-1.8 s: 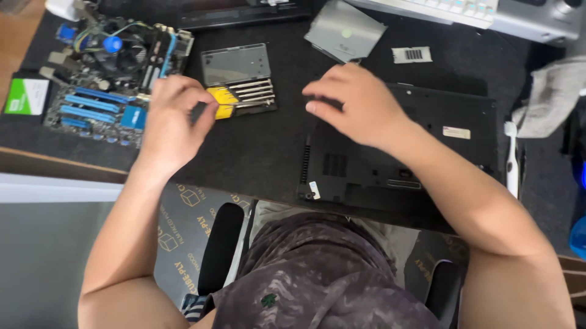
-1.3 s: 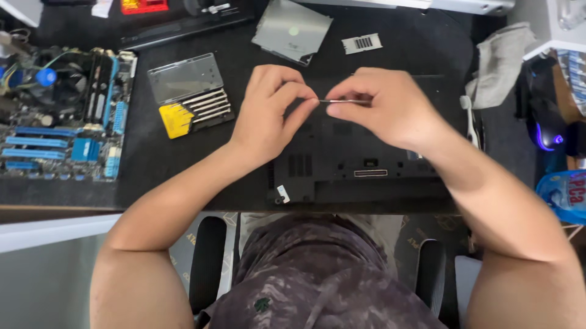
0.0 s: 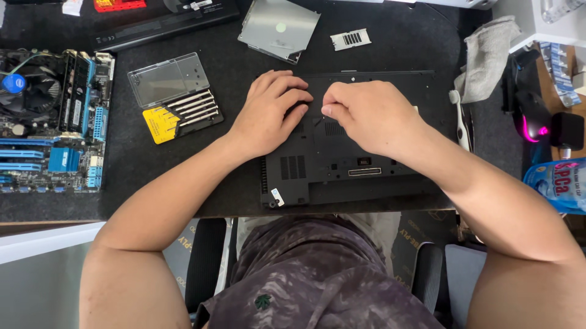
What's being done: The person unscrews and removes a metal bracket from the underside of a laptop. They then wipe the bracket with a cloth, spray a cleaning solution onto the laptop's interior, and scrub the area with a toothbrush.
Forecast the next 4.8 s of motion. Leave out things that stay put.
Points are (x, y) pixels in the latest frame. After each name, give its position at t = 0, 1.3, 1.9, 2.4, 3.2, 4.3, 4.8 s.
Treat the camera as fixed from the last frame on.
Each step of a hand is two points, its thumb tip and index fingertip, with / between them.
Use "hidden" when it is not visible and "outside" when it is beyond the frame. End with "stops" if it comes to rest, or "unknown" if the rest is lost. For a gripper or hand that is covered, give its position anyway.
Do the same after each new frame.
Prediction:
larger silver precision screwdriver: (325, 117) hidden (282, 84) (188, 128) (197, 125) stops
thin silver precision screwdriver: (193, 105) (193, 105) (193, 105) (193, 105) (193, 105) (190, 104) (190, 92)
left hand: (304, 107)/(309, 101) (324, 112)/(319, 114) (212, 64)/(204, 65) (157, 140)/(147, 136) (147, 115)/(143, 112) (160, 117)/(153, 110) (163, 90)/(160, 94)
right hand: (330, 103)/(333, 111) (317, 104)/(339, 108) (280, 85)/(284, 81) (196, 125)/(199, 122) (230, 128)/(232, 125) (316, 125)/(314, 125) (334, 101)/(330, 96)

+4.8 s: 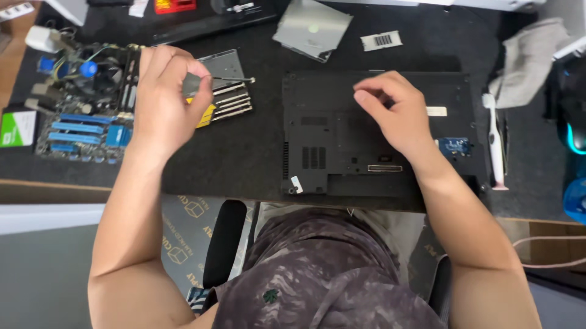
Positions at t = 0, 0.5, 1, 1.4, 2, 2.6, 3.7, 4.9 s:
thin silver precision screwdriver: (227, 79) (350, 88) (358, 113) (344, 110) hidden hidden hidden (340, 107)
left hand: (204, 74)/(202, 77) (333, 87)/(330, 88) (324, 103)/(327, 98) (326, 106)/(330, 102) (326, 111)/(327, 108) (346, 115)/(343, 111) (346, 114)/(345, 106) (343, 116)/(336, 111)
right hand: (359, 94)/(355, 89) (357, 84)/(356, 76) (353, 93)/(356, 107) (341, 92)/(345, 100) (327, 98)/(337, 105) (342, 92)/(365, 100) (353, 102)/(356, 107) (342, 110)/(343, 104)

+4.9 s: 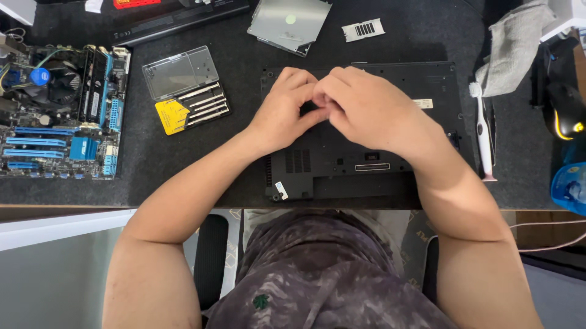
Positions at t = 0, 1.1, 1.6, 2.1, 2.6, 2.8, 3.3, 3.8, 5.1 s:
left hand: (328, 114)/(319, 109) (318, 120)/(317, 112) (320, 121)/(318, 111) (311, 122)/(315, 112) (317, 120)/(315, 113) (319, 121)/(315, 112) (310, 122)/(313, 107) (314, 124)/(313, 112) (303, 113)/(310, 115)

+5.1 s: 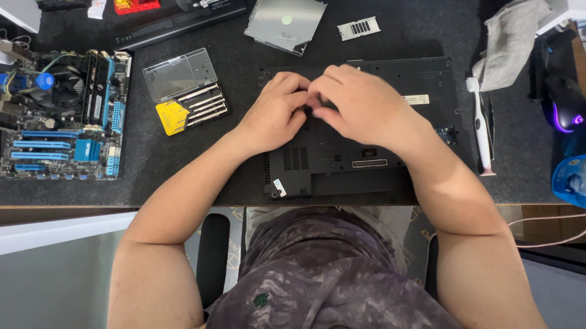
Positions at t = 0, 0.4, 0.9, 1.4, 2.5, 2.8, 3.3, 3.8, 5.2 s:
thin silver precision screwdriver: (320, 102) (319, 99) (364, 79) (375, 60) (330, 100) (325, 99) (331, 100) hidden (323, 99)
left hand: (301, 111)/(307, 113) (305, 114)/(311, 112) (318, 117)/(315, 115) (317, 113)/(314, 100) (324, 108)/(317, 84) stops
right hand: (315, 110)/(319, 103) (313, 105)/(320, 102) (353, 85)/(349, 77) (362, 63)/(362, 51) (327, 99)/(320, 90) (323, 99)/(315, 88) (325, 102)/(319, 89) (318, 108)/(306, 103) (312, 106)/(315, 94)

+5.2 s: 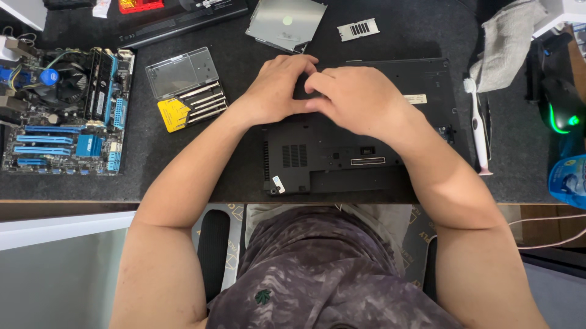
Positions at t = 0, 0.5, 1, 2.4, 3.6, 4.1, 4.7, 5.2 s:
thin silver precision screwdriver: (321, 97) (320, 101) (321, 98) (324, 97) (319, 103) (331, 120) (315, 132) (319, 132)
left hand: (319, 106)/(313, 84) (320, 107)/(314, 83) (317, 108)/(314, 85) (320, 107)/(314, 85) (320, 107)/(315, 85) (316, 134)/(315, 84) stops
right hand: (310, 103)/(313, 92) (322, 102)/(313, 107) (312, 107)/(313, 94) (319, 100)/(315, 96) (320, 107)/(315, 108) (327, 122)/(325, 119) (318, 133)/(316, 131) (324, 137)/(315, 134)

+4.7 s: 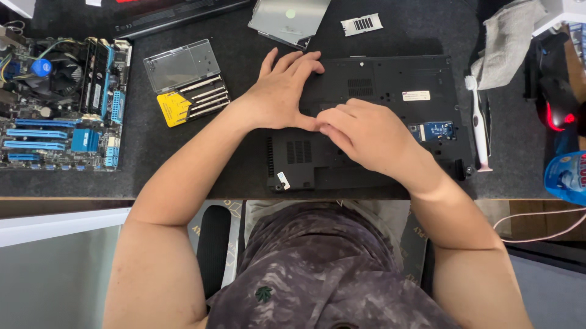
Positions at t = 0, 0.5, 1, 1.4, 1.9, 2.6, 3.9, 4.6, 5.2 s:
thin silver precision screwdriver: (321, 127) (325, 127) hidden hidden hidden hidden (395, 143) hidden hidden
left hand: (323, 130)/(320, 74) (326, 130)/(320, 75) (323, 131)/(322, 74) (325, 130)/(323, 73) (324, 129)/(322, 74) (325, 130)/(322, 74) (315, 115)/(319, 77) (313, 88)/(315, 69) (304, 87)/(314, 69)
right hand: (325, 128)/(323, 126) (330, 132)/(320, 129) (324, 132)/(325, 128) (331, 132)/(318, 130) (326, 127)/(325, 125) (328, 130)/(318, 126) (393, 139)/(387, 130) (314, 114)/(306, 94) (316, 116)/(301, 117)

